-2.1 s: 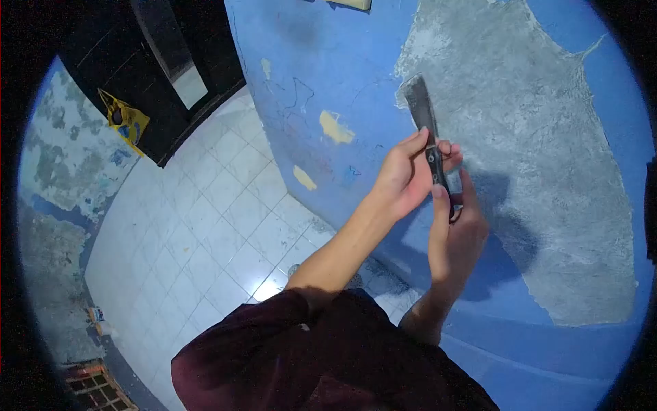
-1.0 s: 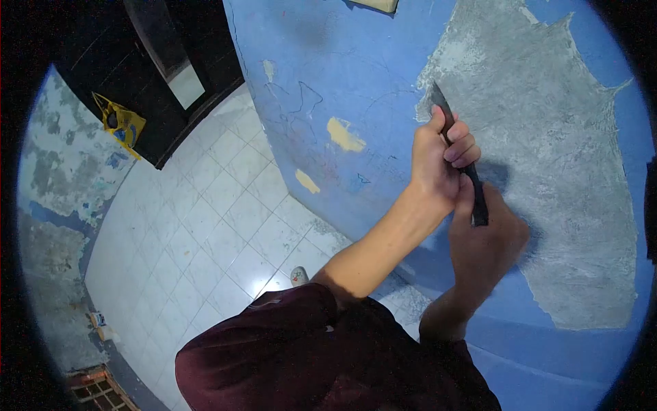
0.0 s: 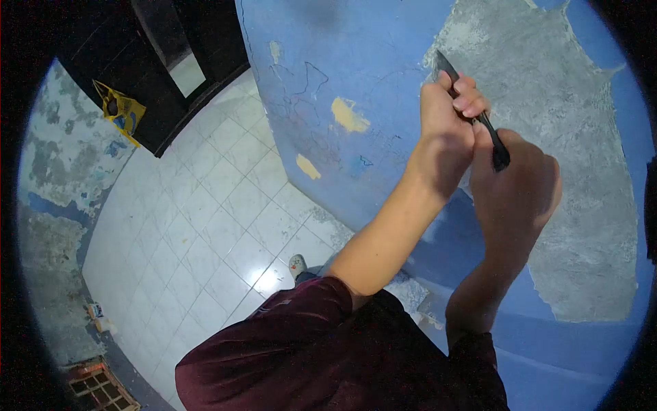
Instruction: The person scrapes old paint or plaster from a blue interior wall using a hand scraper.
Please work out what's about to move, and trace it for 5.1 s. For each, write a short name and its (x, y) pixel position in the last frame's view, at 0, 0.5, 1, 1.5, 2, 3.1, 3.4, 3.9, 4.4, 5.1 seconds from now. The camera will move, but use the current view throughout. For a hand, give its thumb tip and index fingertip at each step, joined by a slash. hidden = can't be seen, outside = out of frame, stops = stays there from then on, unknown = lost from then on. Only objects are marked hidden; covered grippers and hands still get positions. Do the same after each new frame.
metal scraper with black handle: (473, 109) (475, 119) (484, 121) (484, 122) (477, 126) (477, 121) (472, 117) (465, 156) (445, 195) (449, 181)
left hand: (444, 74)/(455, 77) (442, 83)/(453, 90) (459, 83)/(460, 91) (449, 76)/(460, 83) (441, 76)/(456, 85) (445, 76)/(458, 85) (442, 71)/(454, 83) (447, 103)/(464, 119) (451, 155)/(461, 178) (447, 166)/(456, 187)
right hand: (493, 124)/(507, 138) (481, 142)/(497, 161) (492, 139)/(506, 144) (492, 142)/(505, 169) (487, 150)/(495, 175) (486, 146)/(495, 171) (485, 141)/(492, 164) (477, 185)/(478, 194) (464, 134)/(470, 161) (451, 123)/(457, 140)

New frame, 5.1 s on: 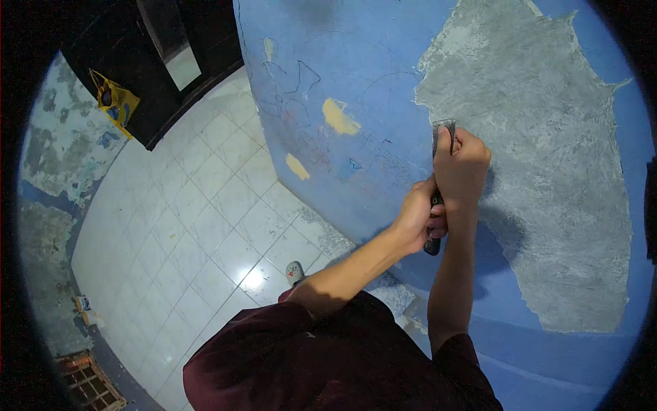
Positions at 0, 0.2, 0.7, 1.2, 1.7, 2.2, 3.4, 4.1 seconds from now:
metal scraper with black handle: (438, 189) (441, 185) (445, 179) (447, 181) (448, 178) (452, 184) (435, 168) (402, 157)
left hand: (437, 174)/(445, 196) (439, 174)/(449, 195) (444, 170)/(460, 186) (450, 172)/(459, 190) (447, 164)/(461, 181) (453, 163)/(456, 189) (435, 151)/(438, 170) (403, 132)/(412, 144)
right hand: (444, 130)/(449, 148) (440, 126)/(448, 143) (434, 117)/(445, 131) (437, 122)/(449, 135) (435, 114)/(446, 118) (439, 122)/(450, 128) (416, 105)/(429, 108) (387, 99)/(393, 101)

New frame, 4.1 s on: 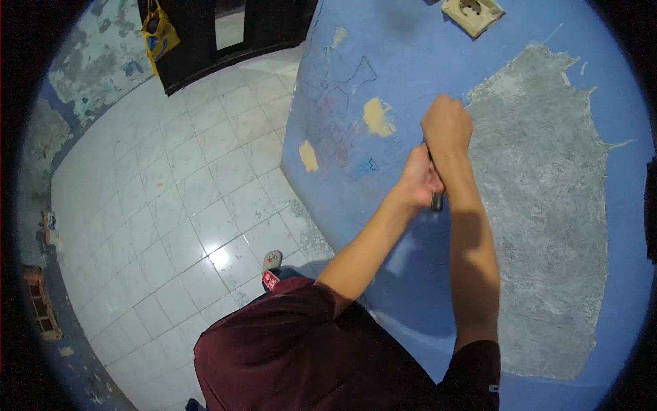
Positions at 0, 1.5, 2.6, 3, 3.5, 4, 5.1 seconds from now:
metal scraper with black handle: (433, 160) (459, 181) (463, 206) (465, 199) (467, 188) (448, 168) (468, 186)
left hand: (440, 141)/(446, 151) (466, 166)/(463, 181) (469, 193)/(472, 209) (472, 185)/(475, 202) (474, 176)/(474, 186) (455, 154)/(451, 164) (474, 171)/(474, 186)
right hand: (435, 111)/(439, 115) (466, 135)/(470, 137) (472, 159)/(476, 166) (475, 149)/(478, 158) (474, 138)/(478, 143) (451, 114)/(457, 120) (475, 135)/(480, 141)

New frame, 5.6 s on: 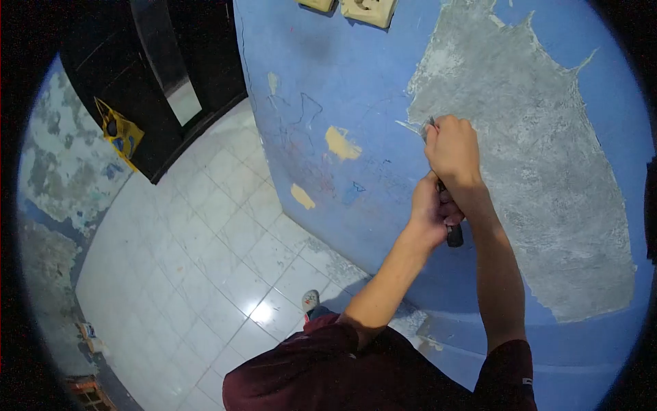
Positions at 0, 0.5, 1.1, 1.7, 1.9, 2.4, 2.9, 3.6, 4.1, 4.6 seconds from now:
metal scraper with black handle: (441, 183) (444, 182) (433, 174) (445, 182) (445, 182) (430, 174) (442, 182) (448, 186) (443, 184) (433, 174)
left hand: (443, 166)/(444, 184) (447, 166)/(443, 186) (433, 160)/(434, 179) (443, 163)/(450, 184) (441, 160)/(450, 178) (430, 156)/(436, 172) (439, 163)/(450, 178) (445, 163)/(455, 177) (439, 161)/(450, 183) (433, 156)/(444, 174)
right hand: (432, 126)/(440, 135) (430, 128)/(436, 132) (420, 120)/(428, 126) (432, 126)/(438, 132) (431, 124)/(438, 131) (415, 118)/(425, 123) (429, 123)/(440, 133) (435, 123)/(443, 127) (428, 124)/(439, 132) (418, 121)/(427, 129)

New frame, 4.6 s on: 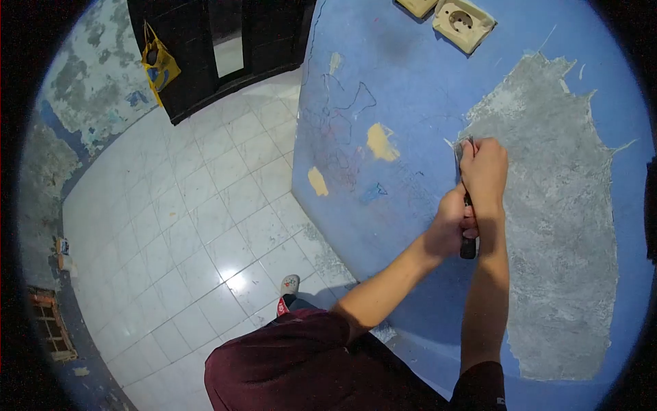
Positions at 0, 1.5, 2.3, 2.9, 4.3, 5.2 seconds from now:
metal scraper with black handle: (467, 198) (450, 199) (446, 192) (441, 190) (431, 168) (456, 202)
left hand: (473, 182)/(479, 201) (455, 183)/(452, 201) (451, 174)/(456, 192) (444, 173)/(441, 192) (436, 151)/(439, 168) (460, 187)/(466, 203)
right hand: (468, 146)/(472, 156) (460, 147)/(463, 159) (452, 138)/(458, 148) (450, 136)/(454, 147) (432, 116)/(439, 125) (467, 149)/(469, 163)

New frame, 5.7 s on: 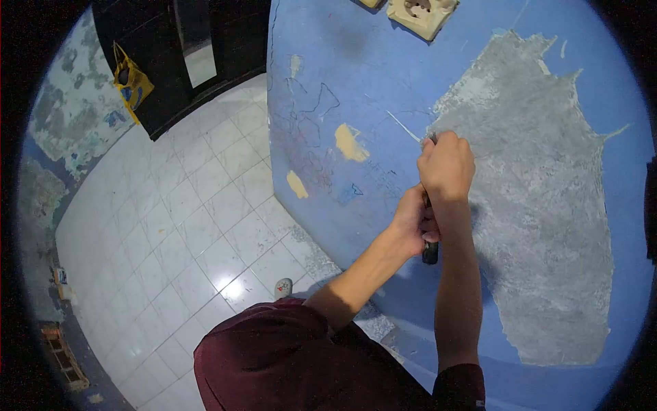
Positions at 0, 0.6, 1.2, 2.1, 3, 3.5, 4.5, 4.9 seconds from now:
metal scraper with black handle: (427, 199) (425, 201) (400, 182) hidden (374, 226) (375, 240) (465, 219) (468, 190)
left hand: (431, 182)/(434, 198) (430, 182)/(432, 202) (405, 165)/(411, 180) (320, 110)/(330, 109) (377, 228)/(382, 240) (373, 258)/(370, 237) (452, 179)/(474, 196) (452, 137)/(466, 150)
right hand: (431, 141)/(437, 149) (426, 144)/(436, 151) (399, 125)/(406, 129) (310, 84)/(311, 87) (382, 198)/(389, 213) (389, 218)/(396, 236) (464, 249)/(469, 241) (475, 213)/(478, 211)

